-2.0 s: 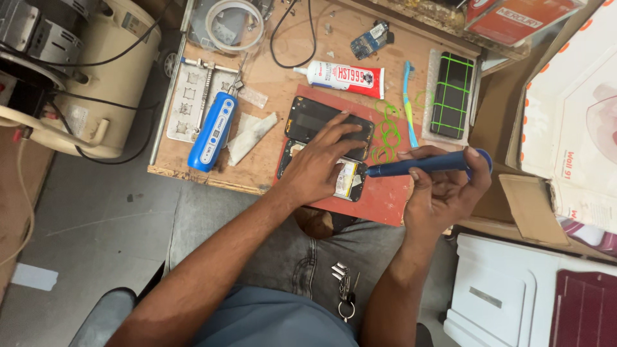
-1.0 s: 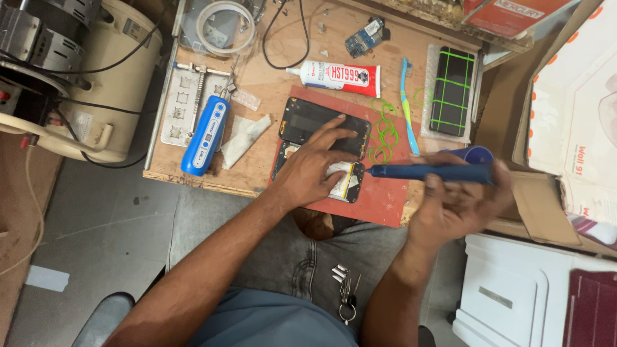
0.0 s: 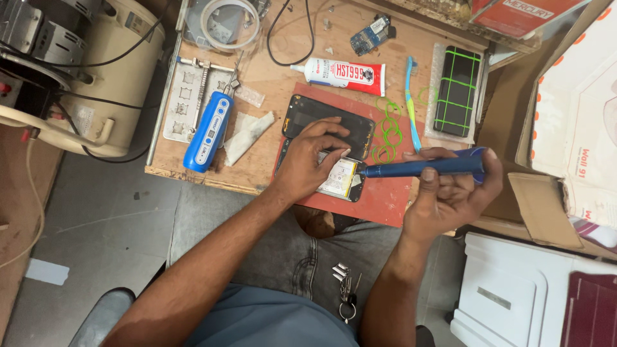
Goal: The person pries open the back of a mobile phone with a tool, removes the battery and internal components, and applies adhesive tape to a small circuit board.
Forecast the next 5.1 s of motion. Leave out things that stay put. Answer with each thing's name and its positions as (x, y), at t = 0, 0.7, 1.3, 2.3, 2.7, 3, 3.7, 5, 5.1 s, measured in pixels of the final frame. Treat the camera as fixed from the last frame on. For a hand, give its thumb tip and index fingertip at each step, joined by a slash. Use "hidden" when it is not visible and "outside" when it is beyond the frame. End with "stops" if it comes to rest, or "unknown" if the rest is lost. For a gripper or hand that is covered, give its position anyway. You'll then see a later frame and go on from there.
slim blue precision screwdriver: (420, 168) (402, 168) (404, 164) (413, 170) (429, 177) (436, 178) (429, 176) (421, 174) (422, 175)
left hand: (345, 154)/(345, 148) (339, 144)/(344, 140) (339, 164)/(356, 157) (342, 174)/(361, 165) (351, 179)/(356, 174) (349, 170)/(348, 167) (340, 148)/(343, 144) (316, 146)/(339, 116) (323, 145)/(345, 123)
right hand: (427, 163)/(484, 155) (394, 168)/(439, 161) (394, 163)/(439, 156) (405, 166)/(460, 164) (435, 171)/(505, 175) (445, 164)/(512, 166) (432, 167)/(492, 166) (417, 170)/(471, 166) (417, 170)/(471, 166)

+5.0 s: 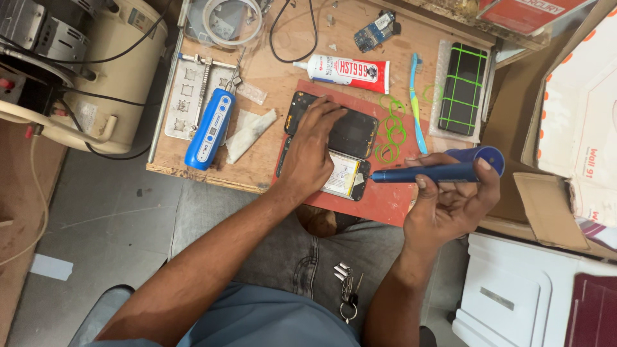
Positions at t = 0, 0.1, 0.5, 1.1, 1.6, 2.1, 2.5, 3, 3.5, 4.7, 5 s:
slim blue precision screwdriver: (425, 173) (425, 174) (427, 173) (448, 183) (434, 180) (420, 183) stops
left hand: (318, 143)/(341, 113) (325, 142)/(348, 120) (354, 178)/(366, 165) (354, 177)/(353, 175) (348, 148)/(349, 144) (346, 148)/(346, 142) (344, 147)/(346, 141) (344, 147)/(346, 142) (344, 147)/(345, 142) (348, 174)/(360, 165) (350, 183)/(359, 174)
right hand: (421, 169)/(476, 166) (420, 169)/(477, 166) (423, 168)/(485, 164) (455, 170)/(526, 173) (441, 169)/(498, 164) (412, 178)/(466, 172) (415, 181)/(465, 174) (429, 176)/(482, 170) (420, 177)/(472, 173) (419, 181)/(475, 174) (421, 178)/(479, 175)

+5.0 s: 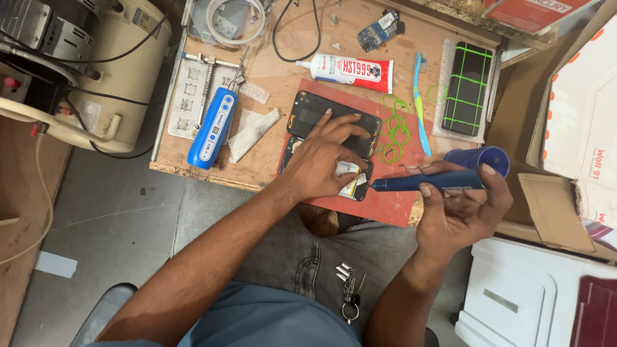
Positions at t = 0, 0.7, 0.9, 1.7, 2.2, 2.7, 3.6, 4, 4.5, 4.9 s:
slim blue precision screwdriver: (427, 181) (460, 199) (441, 216) (440, 216) (437, 216) (416, 212) (428, 219) (430, 222) (451, 227) (436, 223)
left hand: (353, 181)/(362, 172) (348, 192)/(367, 181) (358, 190)/(382, 173) (365, 174)/(367, 167) (365, 168)/(373, 162) (345, 127)/(349, 123) (361, 211)/(363, 200) (362, 206)/(365, 203) (368, 213)/(363, 204) (346, 183)/(342, 178)
right hand: (425, 177)/(485, 173) (466, 188)/(542, 193) (450, 206)/(518, 209) (449, 209)/(511, 222) (445, 208)/(508, 222) (410, 208)/(465, 217) (426, 211)/(487, 227) (432, 212)/(498, 229) (461, 220)/(538, 238) (448, 216)/(523, 230)

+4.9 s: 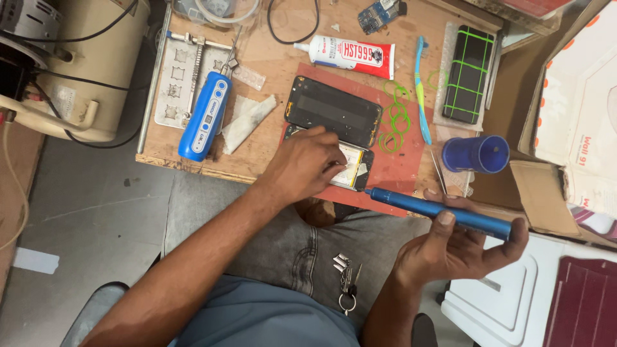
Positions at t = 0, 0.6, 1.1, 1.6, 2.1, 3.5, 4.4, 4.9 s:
slim blue precision screwdriver: (437, 212) (429, 208) (405, 207) (416, 199) (424, 200) (471, 200) (407, 142) (407, 142)
left hand: (343, 170)/(338, 166) (342, 167)/(338, 166) (353, 138)/(347, 137) (353, 147)/(347, 144) (350, 200)/(357, 184) (337, 169)/(340, 147) (341, 191)/(344, 162) (340, 192)/(344, 164)
right hand: (450, 206)/(524, 220) (440, 200)/(509, 214) (406, 200)/(460, 215) (412, 200)/(471, 214) (424, 201)/(485, 216) (482, 194)/(562, 189) (372, 165)/(370, 152) (383, 160)/(364, 158)

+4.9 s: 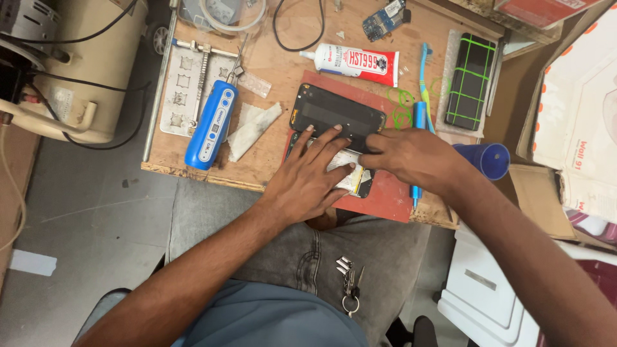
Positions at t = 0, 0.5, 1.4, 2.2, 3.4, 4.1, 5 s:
right hand: (388, 165)/(369, 162) (393, 164)/(374, 160) (393, 169)/(371, 156) (398, 170)/(374, 157) (384, 182)/(373, 173) (370, 201)/(372, 176) (367, 194)/(373, 182)

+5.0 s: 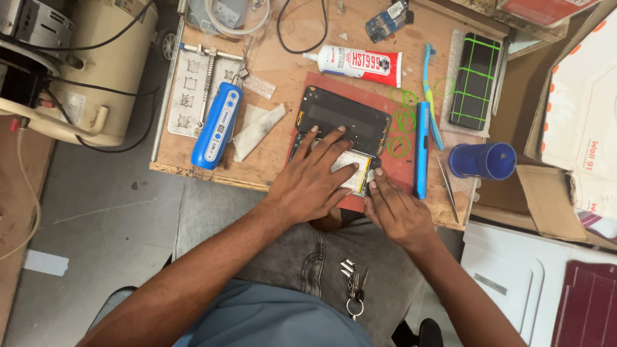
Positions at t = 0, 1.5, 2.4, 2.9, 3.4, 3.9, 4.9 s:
small black phone speaker cover: (372, 177) (371, 177) (399, 208) (408, 148) (362, 125) (364, 136) (383, 145)
left hand: (348, 193)/(354, 167) (348, 194)/(354, 167) (349, 194)/(353, 168) (349, 194)/(353, 168) (348, 195)/(353, 168) (336, 172)/(329, 160) (330, 169)/(332, 157)
right hand: (370, 194)/(376, 181) (370, 180)/(378, 158) (408, 205)/(408, 187) (424, 156)/(429, 148) (388, 135)/(385, 130) (386, 150)/(382, 146) (402, 154)/(406, 150)

